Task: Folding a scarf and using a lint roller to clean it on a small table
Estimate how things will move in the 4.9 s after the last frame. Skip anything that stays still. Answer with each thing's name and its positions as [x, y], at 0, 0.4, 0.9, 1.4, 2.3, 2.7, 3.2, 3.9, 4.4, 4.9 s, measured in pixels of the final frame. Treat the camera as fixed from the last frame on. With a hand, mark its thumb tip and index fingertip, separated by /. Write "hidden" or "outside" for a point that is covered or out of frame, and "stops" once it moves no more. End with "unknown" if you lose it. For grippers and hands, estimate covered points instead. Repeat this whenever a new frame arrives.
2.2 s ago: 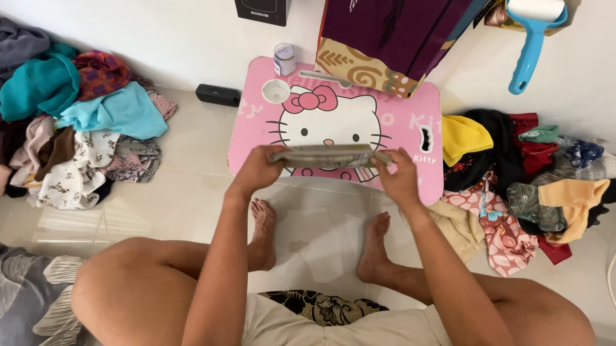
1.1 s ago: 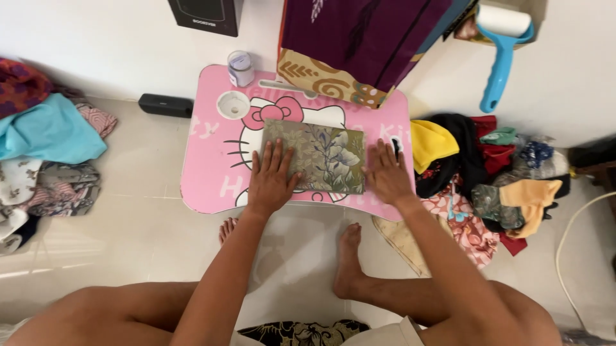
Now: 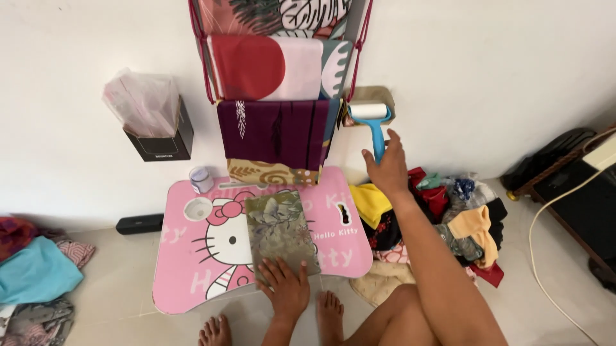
olive green floral scarf: [281, 235] [282, 235] [276, 238] [270, 237] [273, 238] [271, 237] [272, 237] [269, 235] [261, 235] [263, 233]
blue lint roller: [373, 126] [380, 117] [289, 242] [255, 228] [276, 219] [291, 221] [291, 213] [291, 241] [281, 214] [242, 243]
left hand: [304, 265]/[275, 258] [267, 283]/[241, 290] [267, 279]/[276, 288] [263, 277]/[272, 289] [290, 275]/[300, 282] [296, 270]/[305, 281] [300, 274]/[307, 280] [297, 273]/[303, 280] [280, 273]/[288, 282] [283, 273]/[293, 281]
right hand: [365, 151]/[389, 130] [381, 135]/[387, 117] [301, 262]/[293, 241] [262, 238]/[261, 225] [279, 231]/[278, 220] [295, 232]/[299, 220] [293, 223]/[294, 213] [293, 253]/[299, 240] [292, 222]/[283, 212] [261, 246]/[247, 240]

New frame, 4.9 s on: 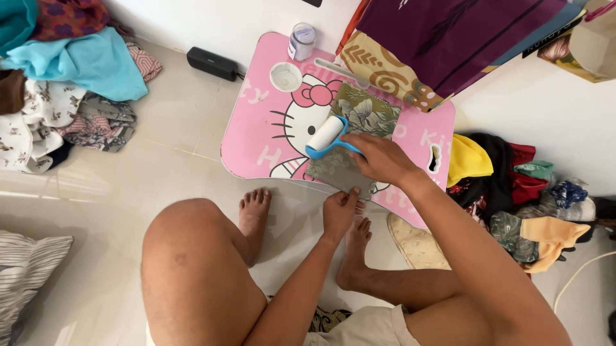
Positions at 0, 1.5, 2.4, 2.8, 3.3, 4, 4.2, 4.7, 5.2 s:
blue lint roller: [334, 141] [363, 171] [388, 191] [387, 127] [382, 166] [373, 136] [335, 174] [342, 100] [369, 172]
left hand: [357, 190]/[361, 202] [308, 171]/[303, 163] [366, 225]/[372, 197] [365, 221]/[376, 194] [362, 224]/[374, 194] [356, 216]/[345, 197] [321, 188]/[328, 199] [319, 186]/[327, 196] [302, 179]/[321, 190]
right hand: [355, 155]/[341, 140] [385, 184]/[369, 169] [392, 210]/[395, 191] [388, 145]/[390, 130] [386, 186]/[393, 169] [374, 152]/[380, 139] [337, 192]/[340, 176] [342, 114]/[346, 101] [390, 181]/[379, 164]

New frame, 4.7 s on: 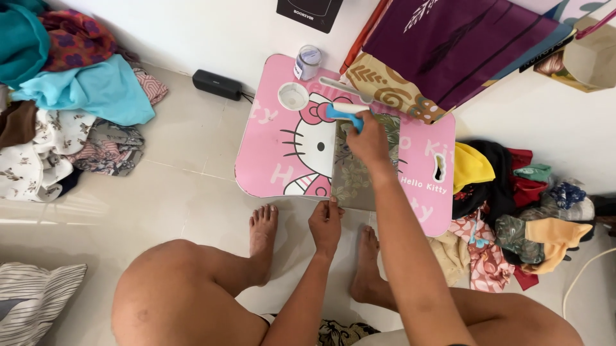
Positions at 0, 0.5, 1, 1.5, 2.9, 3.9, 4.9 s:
blue lint roller: [350, 116] [385, 184] [365, 183] [416, 197] [365, 188] [345, 150] [383, 213]
left hand: [332, 200]/[340, 210] [317, 194]/[334, 203] [332, 195]/[335, 204] [354, 203]/[353, 210] [349, 201]/[355, 211] [333, 200]/[343, 214] [366, 223]/[362, 217]
right hand: [352, 129]/[354, 117] [405, 193]/[393, 177] [387, 190]/[373, 178] [435, 212]/[427, 193] [366, 204]/[368, 191] [347, 162]/[349, 155] [383, 234]/[389, 216]

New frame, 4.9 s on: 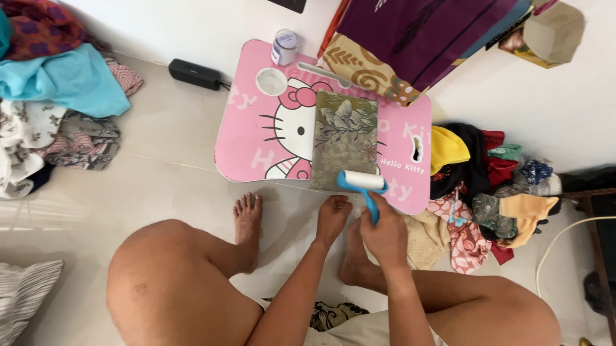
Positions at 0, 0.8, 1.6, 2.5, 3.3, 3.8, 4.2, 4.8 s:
blue lint roller: [364, 189] [374, 116] [352, 157] [451, 105] [533, 52] [548, 56] [542, 65] [542, 65]
left hand: [350, 204]/[346, 199] [362, 188]/[361, 196] [341, 186]/[346, 192] [353, 221]/[356, 219] [364, 206]/[372, 206] [330, 140]/[316, 127] [328, 125]/[313, 115] [331, 103]/[321, 96]
right hand: [365, 210]/[370, 193] [378, 131]/[379, 116] [356, 173]/[359, 159] [508, 122]/[498, 103] [555, 70]/[566, 57] [566, 76]/[557, 72] [377, 129]/[381, 125] [369, 112]/[374, 109]

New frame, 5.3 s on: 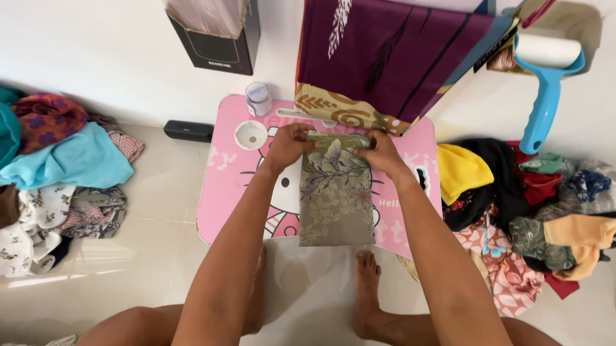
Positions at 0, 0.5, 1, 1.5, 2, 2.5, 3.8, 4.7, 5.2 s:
olive green floral scarf: [337, 188] [334, 183] [342, 149] [328, 209] [327, 209] [334, 189] [332, 197] stops
left hand: [316, 145]/[313, 131] [329, 156]/[331, 138] [296, 173]/[307, 148] [291, 254]/[315, 244] [291, 237]/[308, 222] [304, 204]/[293, 205] [303, 191]/[292, 196] [324, 206]/[322, 188] [327, 207]/[311, 177]
right hand: [355, 151]/[364, 141] [353, 154]/[353, 131] [370, 175]/[387, 167] [360, 264]/[341, 238] [360, 242]/[341, 223] [363, 211]/[360, 208] [360, 186]/[365, 201] [330, 202]/[333, 184] [330, 202]/[347, 178]

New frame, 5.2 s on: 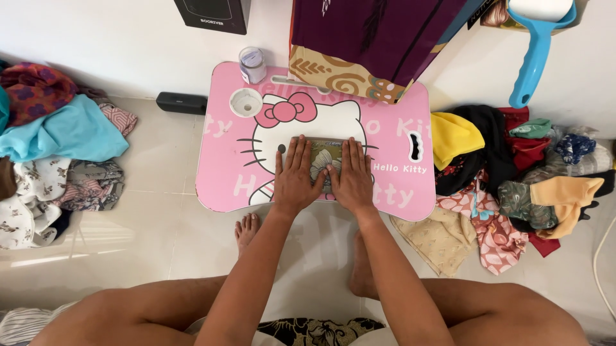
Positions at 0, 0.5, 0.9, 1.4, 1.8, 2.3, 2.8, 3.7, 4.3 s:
olive green floral scarf: [326, 163] [327, 166] [327, 166] [327, 165] [324, 171] [326, 186] [326, 177] [331, 173] [329, 172]
left hand: [326, 170]/[309, 141] [303, 156]/[303, 132] [305, 155]/[301, 139] [300, 144]/[300, 132] [299, 170]/[288, 141] [298, 188]/[289, 180] [298, 182]/[293, 177] [301, 178]/[297, 165] [298, 177]/[292, 169]
right hand: [329, 166]/[344, 142] [350, 155]/[348, 136] [348, 155]/[351, 146] [349, 150]/[353, 137] [342, 172]/[354, 155] [341, 197]/[349, 188] [345, 197]/[355, 193] [357, 183]/[362, 180] [355, 183]/[368, 172]

